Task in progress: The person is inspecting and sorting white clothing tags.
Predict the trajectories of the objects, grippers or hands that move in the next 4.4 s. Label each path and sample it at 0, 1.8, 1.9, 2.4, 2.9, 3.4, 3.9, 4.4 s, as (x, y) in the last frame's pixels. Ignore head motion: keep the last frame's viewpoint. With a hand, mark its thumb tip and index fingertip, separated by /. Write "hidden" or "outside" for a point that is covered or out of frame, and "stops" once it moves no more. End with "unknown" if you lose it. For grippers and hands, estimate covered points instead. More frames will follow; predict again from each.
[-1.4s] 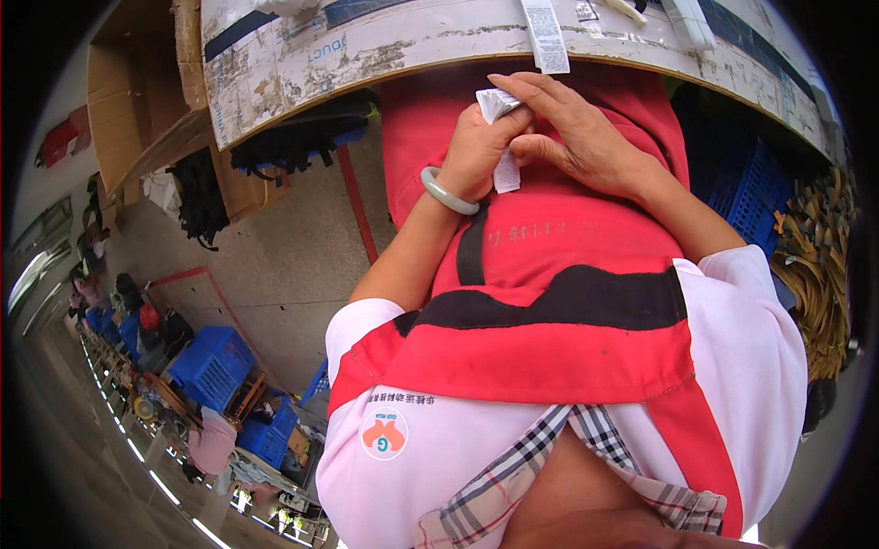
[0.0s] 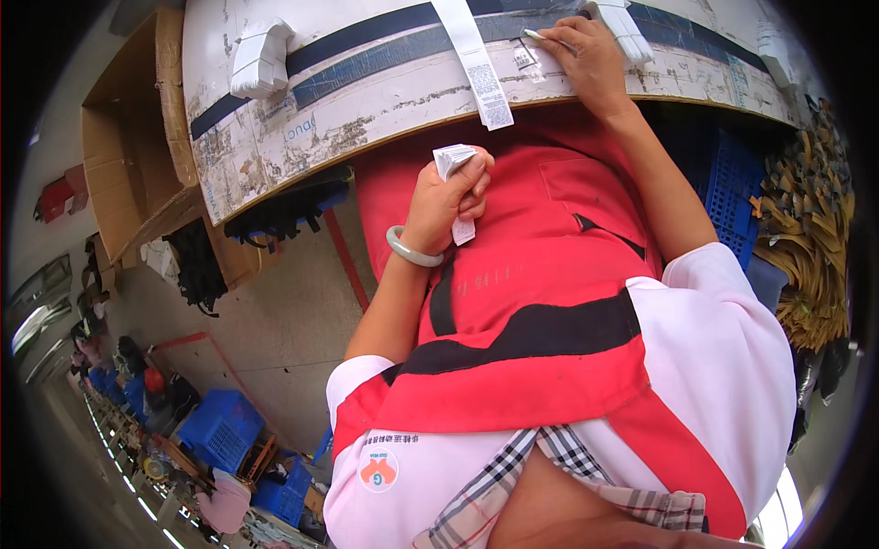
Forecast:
bundle of folded white clothing tags: (455, 167) (427, 127) (433, 128) (420, 108) (423, 110) (424, 113) (435, 122) (417, 103)
white printed clothing tag: (477, 66) (466, 165) (458, 155) hidden hidden hidden hidden hidden
white printed clothing tag: hidden hidden hidden (464, 95) (461, 108) (480, 151) hidden hidden
white printed clothing tag: hidden hidden hidden hidden hidden hidden (480, 73) (458, 119)
left hand: (478, 158)/(489, 165) (452, 106)/(466, 113) (460, 110)/(479, 120) (451, 101)/(444, 85) (453, 110)/(451, 92) (454, 103)/(462, 106) (457, 105)/(472, 110) (440, 105)/(438, 88)
right hand: (545, 41)/(545, 28) (472, 120)/(471, 124) (464, 108)/(460, 106) (471, 75)/(469, 67) (478, 93)/(471, 85) (479, 113)/(480, 114) (474, 52)/(472, 43) (471, 84)/(464, 73)

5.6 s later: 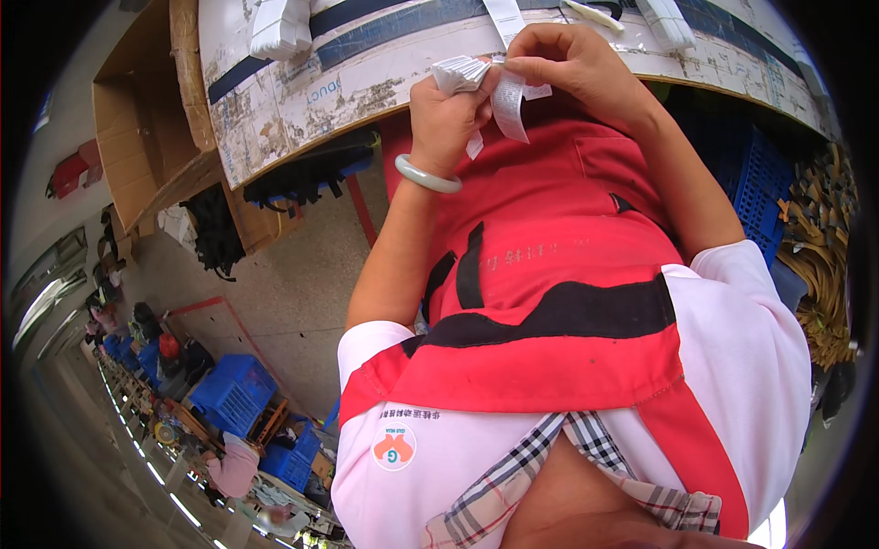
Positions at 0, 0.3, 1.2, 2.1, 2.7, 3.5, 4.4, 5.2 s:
white printed clothing tag: (508, 104) (493, 116) hidden hidden hidden hidden hidden hidden
white printed clothing tag: hidden hidden (515, 42) (495, 85) (499, 83) (524, 130) hidden hidden
white printed clothing tag: hidden hidden hidden hidden hidden hidden (513, 51) (499, 70)
left hand: (492, 72)/(495, 68) (474, 63)/(512, 83) (483, 74)/(487, 60) (472, 83)/(479, 63) (477, 87)/(483, 69) (488, 82)/(495, 83) (489, 66)/(480, 52) (490, 77)/(482, 63)
right hand: (515, 70)/(512, 71) (502, 69)/(497, 67) (507, 24)/(508, 19) (508, 63)/(500, 59) (509, 67)/(503, 63) (511, 94)/(511, 98) (511, 27)/(515, 20) (508, 57)/(496, 41)

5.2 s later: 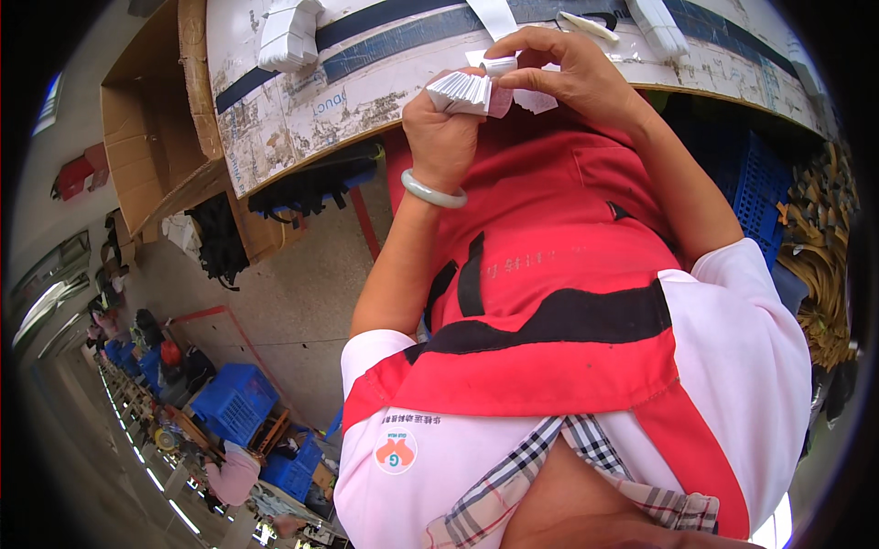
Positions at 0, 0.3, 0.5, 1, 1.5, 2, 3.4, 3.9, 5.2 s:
bundle of folded white clothing tags: (460, 93) (452, 96) (449, 95) (457, 96) (468, 112) (457, 78) (451, 85) (452, 87) (468, 99)
white printed clothing tag: (500, 82) (497, 81) (496, 93) (508, 114) (489, 147) hidden hidden hidden hidden
white printed clothing tag: hidden hidden hidden hidden (516, 57) (514, 58) (494, 88) (497, 87) hidden
left hand: (491, 89)/(484, 75) (479, 87)/(474, 71) (473, 97)/(476, 80) (487, 96)/(487, 91) (484, 91)/(504, 98) (488, 71)/(483, 59) (479, 89)/(481, 72) (485, 87)/(482, 70) (493, 91)/(504, 92)
right hand: (508, 69)/(496, 54) (506, 82)/(494, 72) (506, 75)/(498, 70) (510, 98)/(506, 100) (512, 41)/(513, 39) (516, 38)/(523, 29) (514, 63)/(506, 52) (514, 72)/(502, 64) (514, 38)/(520, 32)

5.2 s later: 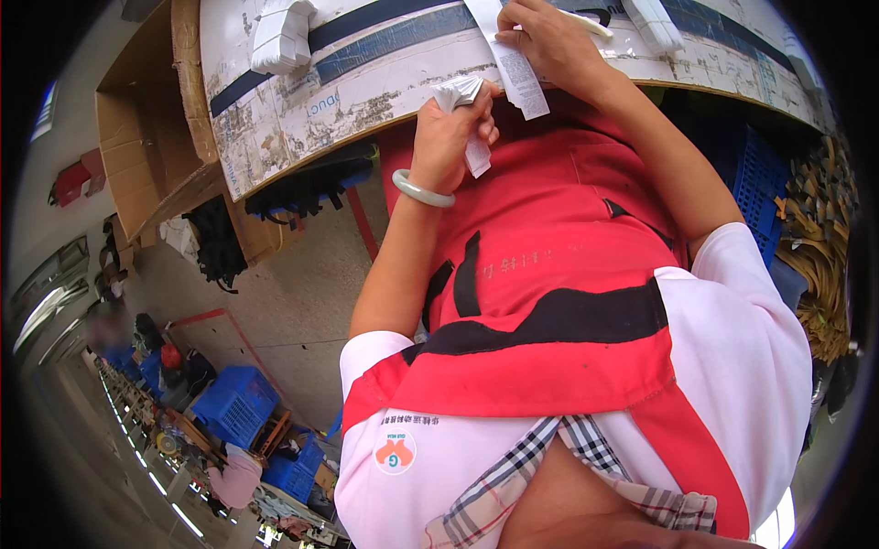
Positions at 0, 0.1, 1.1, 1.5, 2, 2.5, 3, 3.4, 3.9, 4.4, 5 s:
bundle of folded white clothing tags: (460, 99) (457, 93) (453, 87) (448, 86) (453, 99) (469, 122) (492, 136) (492, 128) (472, 102) (446, 92) (454, 96)
white printed clothing tag: (511, 60) (511, 59) (493, 95) (494, 95) (489, 135) hidden hidden hidden hidden hidden hidden
white printed clothing tag: hidden hidden hidden hidden hidden (504, 39) (504, 39) (504, 39) (507, 47) (490, 101) (493, 105)
left hand: (485, 90)/(496, 91) (487, 87)/(492, 86) (470, 95)/(475, 72) (469, 93)/(475, 70) (470, 77)/(498, 87) (491, 104)/(501, 113) (528, 142)/(530, 153) (519, 134)/(524, 140) (507, 103)/(510, 102) (469, 98)/(469, 73) (481, 91)/(478, 78)
right hand: (506, 36)/(512, 30) (508, 36)/(514, 30) (501, 70)/(494, 63) (501, 70)/(491, 67) (496, 93)/(498, 99) (494, 130)/(476, 90) (508, 128)/(512, 124) (582, 20)/(582, 13) (504, 35)/(505, 26) (502, 73)/(494, 62) (498, 80)/(498, 75)

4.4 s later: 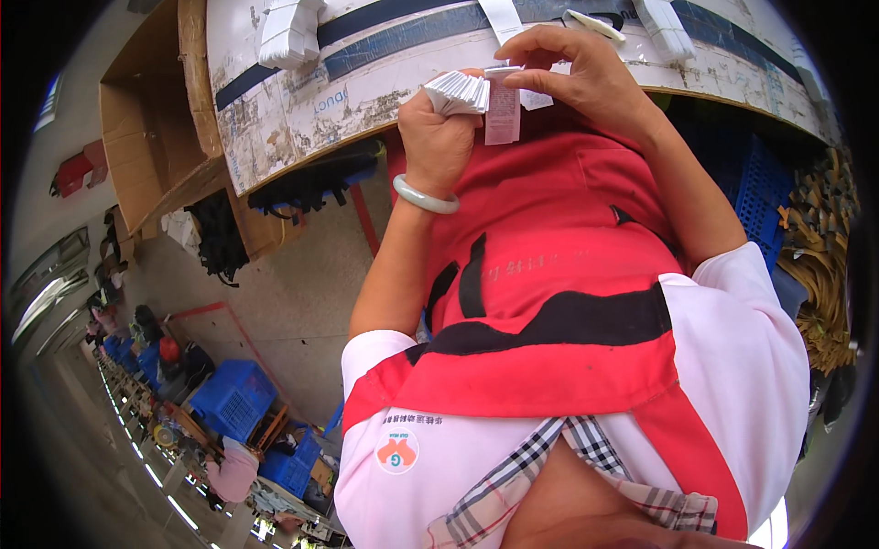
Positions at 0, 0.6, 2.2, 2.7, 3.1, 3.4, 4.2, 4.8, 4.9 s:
bundle of folded white clothing tags: (457, 93) (466, 97) (461, 94) (462, 97) (463, 98) (464, 101) (487, 138) (496, 141) (497, 145)
white printed clothing tag: hidden hidden (498, 96) (500, 100) (503, 101) (525, 156) hidden hidden hidden
left hand: (480, 100)/(481, 75) (493, 94)/(491, 80) (480, 100)/(482, 80) (479, 102)/(486, 83) (480, 101)/(488, 84) (489, 88)/(503, 99) (515, 132)/(524, 132) (528, 148)/(530, 151) (533, 149)/(536, 155)
right hand: (515, 76)/(508, 65) (511, 84)/(511, 78) (515, 76)/(505, 69) (514, 82)/(507, 75) (514, 84)/(507, 77) (529, 124)/(529, 127) (498, 141)/(499, 114) (512, 147)/(498, 129) (514, 140)/(507, 131)

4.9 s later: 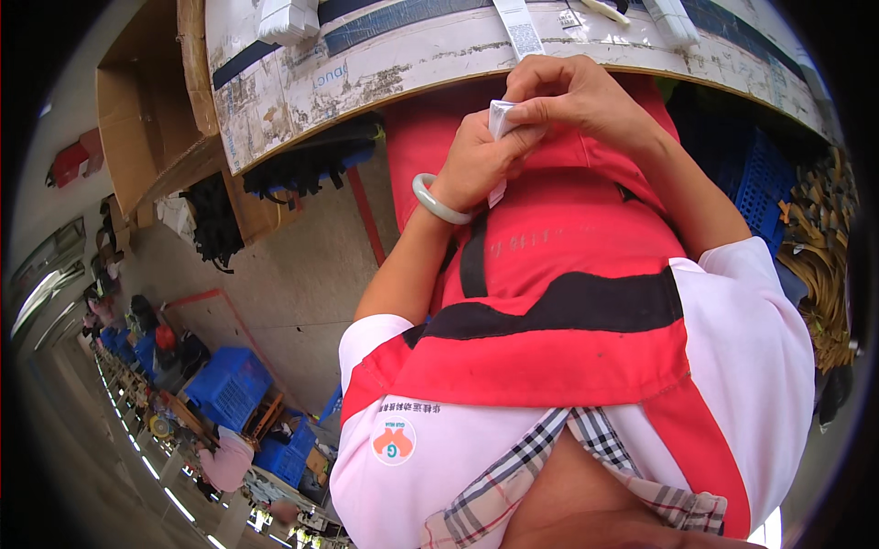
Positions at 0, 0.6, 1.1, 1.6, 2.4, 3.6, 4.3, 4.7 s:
bundle of folded white clothing tags: (501, 121) (485, 93) (461, 55) (458, 64) (478, 85) (464, 61) (459, 71) (475, 86)
white printed clothing tag: (519, 26) (521, 27) (501, 51) (503, 68) (499, 121) hidden hidden hidden
white printed clothing tag: hidden hidden hidden hidden (511, 9) (503, 60) (524, 104) (490, 123)
left hand: (537, 126)/(540, 132) (520, 96)/(523, 98) (488, 61)/(488, 43) (496, 62)/(492, 49) (499, 69)/(513, 80) (485, 64)/(489, 43) (491, 63)/(501, 68) (494, 65)/(511, 72)
right hand: (518, 115)/(511, 107) (516, 18)/(508, 5) (519, 34)/(512, 29) (517, 52)/(510, 46) (526, 52)/(520, 48) (517, 47)/(510, 37) (526, 77)/(522, 82) (519, 17)/(519, 8)

